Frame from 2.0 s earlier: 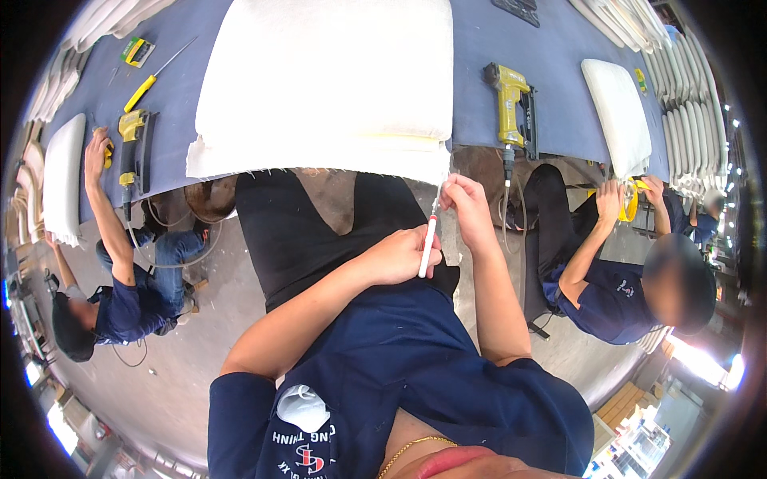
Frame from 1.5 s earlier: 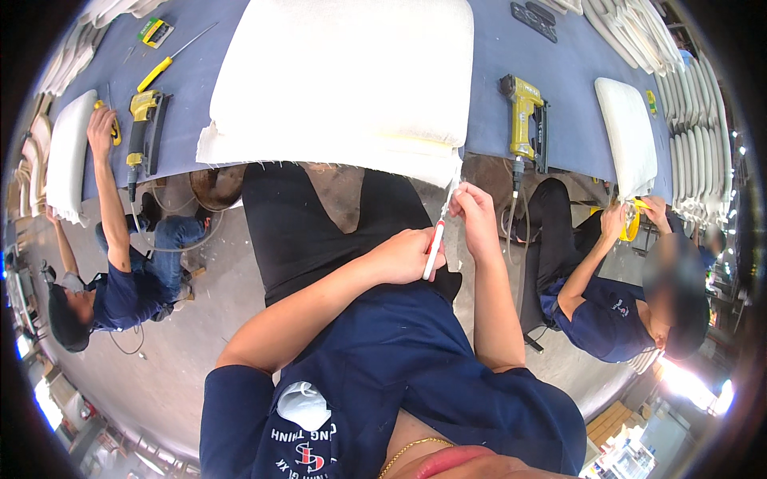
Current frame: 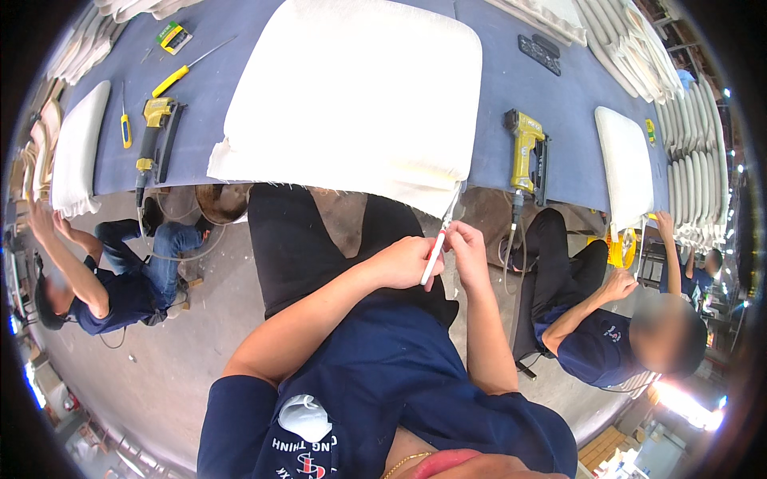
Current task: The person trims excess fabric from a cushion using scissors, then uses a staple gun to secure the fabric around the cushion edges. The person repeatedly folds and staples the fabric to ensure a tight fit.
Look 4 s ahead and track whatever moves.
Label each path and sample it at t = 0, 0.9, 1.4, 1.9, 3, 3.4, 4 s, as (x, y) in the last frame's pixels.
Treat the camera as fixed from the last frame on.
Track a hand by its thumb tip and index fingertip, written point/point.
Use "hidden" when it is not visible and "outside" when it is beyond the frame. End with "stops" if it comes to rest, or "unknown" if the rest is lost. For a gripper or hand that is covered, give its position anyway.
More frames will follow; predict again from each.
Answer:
red and white handled scissors: (440, 239) (307, 231) (205, 201) (209, 150) (268, 244) (291, 265) (291, 254)
left hand: (439, 268)/(438, 269) (295, 253)/(287, 243) (211, 213)/(202, 209) (221, 163)/(206, 166) (279, 249)/(266, 249) (299, 283)/(280, 269) (300, 274)/(277, 264)
right hand: (448, 230)/(446, 242) (384, 276)/(382, 269) (391, 276)/(388, 260) (435, 209)/(431, 210) (292, 211)/(289, 218) (280, 203)/(284, 213) (279, 207)/(284, 222)

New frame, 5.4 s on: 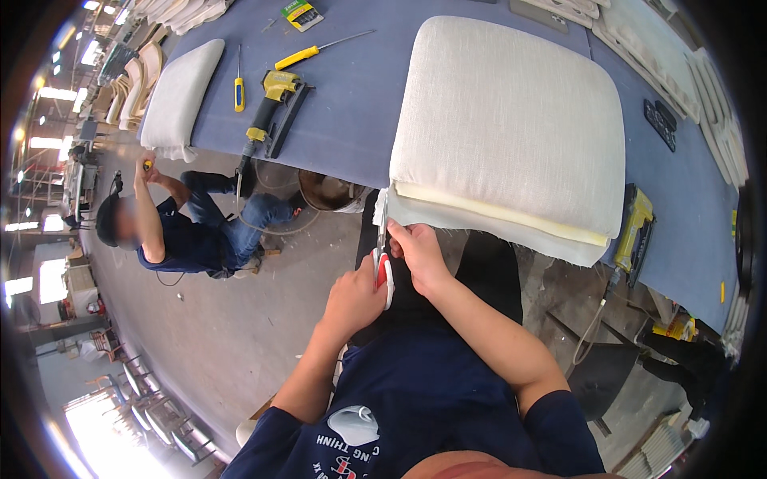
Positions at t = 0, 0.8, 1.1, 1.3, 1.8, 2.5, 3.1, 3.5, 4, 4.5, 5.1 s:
white fabric-covered cushion: (508, 134) (508, 134) (508, 134) (508, 134) (508, 134) (532, 145) (518, 157) (493, 183) hidden (651, 315) (564, 304)
red and white handled scissors: (382, 257) (381, 250) (355, 262) (358, 248) (328, 106) stops
left hand: (383, 279)/(372, 271) (381, 275)/(373, 263) (375, 274)/(379, 265) (365, 266)/(360, 254) (417, 196)/(407, 173) (400, 185)/(386, 155) (360, 161)/(356, 143) (318, 198)/(301, 173) outside (540, 268)/(543, 275) (567, 288)/(574, 307)
right hand: (390, 222)/(389, 237) (391, 219)/(391, 235) (421, 239)/(419, 241) (471, 266)/(472, 264) (486, 252)/(483, 252) (607, 233)/(622, 226) (582, 266)/(611, 249) (513, 323)/(546, 305) unknown

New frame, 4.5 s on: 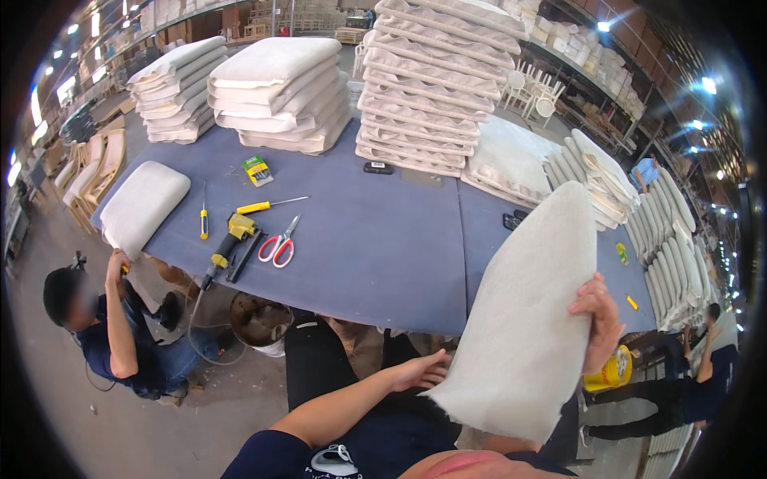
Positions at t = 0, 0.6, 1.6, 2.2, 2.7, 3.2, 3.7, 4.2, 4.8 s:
white fabric-covered cushion: (527, 323) (465, 334) (395, 221) (406, 203) (421, 245) (437, 261) (459, 270) (452, 266) (443, 263)
left hand: (442, 350)/(449, 361) (467, 353)/(482, 369) (267, 210)/(277, 216) (476, 251)/(495, 228) (545, 209)/(551, 204) (542, 216)/(551, 211) (543, 230)/(554, 219) (543, 233)/(540, 216) (553, 231)/(548, 225)
right hand: (625, 333)/(588, 292) (419, 381)/(418, 344) (537, 253)/(527, 237) (524, 228)/(527, 216) (538, 252)/(538, 239) (547, 250)/(552, 241) stops

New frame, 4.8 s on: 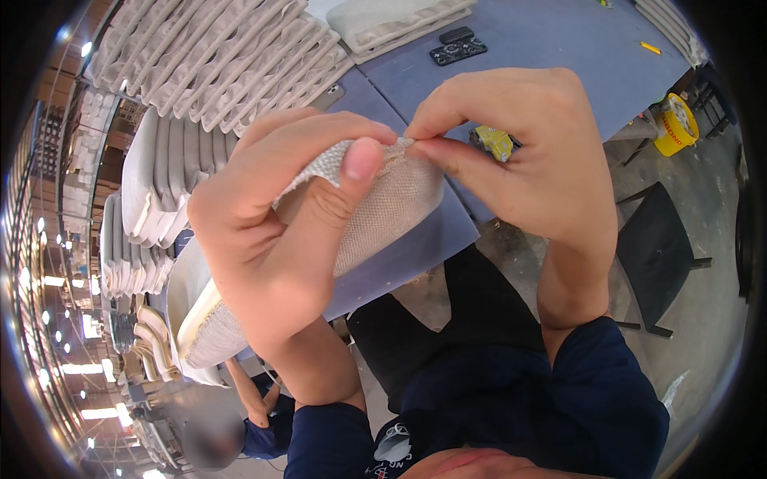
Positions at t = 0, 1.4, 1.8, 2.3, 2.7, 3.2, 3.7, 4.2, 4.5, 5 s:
white fabric-covered cushion: (366, 222) (355, 217) (359, 219) (362, 215) (370, 221) (409, 233) (419, 254) (433, 236) (434, 243) (377, 254)
left hand: (371, 148)/(368, 131) (357, 128)/(359, 118) (363, 144)/(366, 128) (365, 151)/(367, 128) (367, 182)/(366, 144) (419, 324)/(424, 288) (426, 356)/(433, 326) (448, 292)/(432, 261) (435, 291)/(409, 254) (431, 351)/(426, 314)
right hand: (433, 143)/(430, 124) (437, 163)/(422, 144) (468, 109)/(452, 100) (445, 141)/(439, 127) (467, 160)/(444, 152) (479, 254)/(442, 222) (491, 297)/(440, 252) (473, 244)/(436, 231) (450, 243)/(429, 232) (441, 247)/(413, 236)

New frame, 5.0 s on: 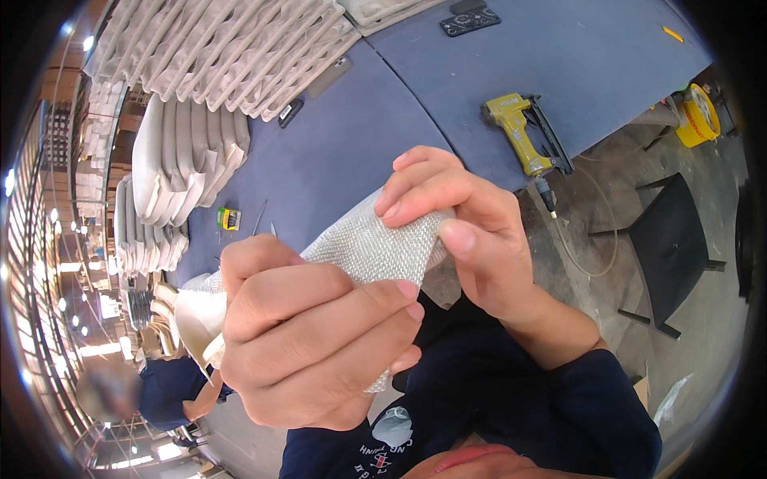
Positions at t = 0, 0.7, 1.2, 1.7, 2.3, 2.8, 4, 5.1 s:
white fabric-covered cushion: (354, 245) (300, 226) (267, 217) (283, 211) (299, 209) (282, 227) (272, 183) (237, 214)
left hand: (405, 351)/(400, 313) (405, 243)/(401, 255) outside (356, 62)/(368, 51) (373, 81)/(379, 63) (360, 105)/(373, 86) (346, 76)/(332, 71) (378, 94)/(395, 63)
right hand: (426, 238)/(396, 225) (374, 193)/(367, 160) (340, 121)/(347, 68) (355, 91)/(395, 31) (368, 124)/(398, 119) (334, 149)/(374, 175) (359, 102)/(358, 129) (404, 78)/(372, 91)

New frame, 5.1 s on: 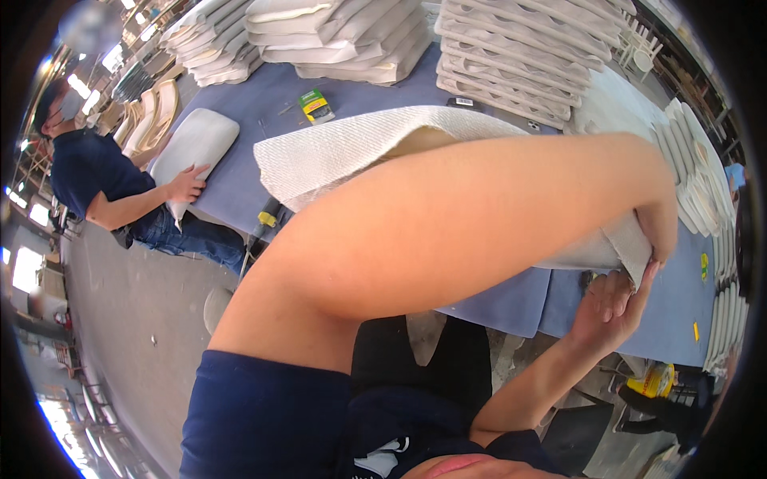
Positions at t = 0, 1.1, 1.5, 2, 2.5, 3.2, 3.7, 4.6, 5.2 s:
white fabric-covered cushion: (401, 138) (447, 175) (462, 196) (433, 178) (438, 123) (451, 137) (422, 154) (557, 274) (539, 282)
long yellow-handled screwdriver: hidden (279, 165) (279, 165) (279, 165) (294, 157) (274, 159) (373, 211) (639, 371) (688, 306)
left hand: (647, 267)/(640, 240) (649, 276)/(659, 252) (650, 315)/(659, 282) (637, 270)/(639, 264) (635, 261)/(632, 246) (638, 258)/(627, 231) (638, 269)/(621, 232) (637, 292)/(621, 248) (631, 321)/(613, 267)
right hand: (655, 273)/(642, 257) (448, 279)/(441, 272) (340, 279)/(337, 272) (257, 222)/(262, 207) (279, 180)/(294, 154) (289, 176)/(295, 155) (341, 315)/(331, 301) (632, 369)/(648, 358) (707, 324)/(703, 305)

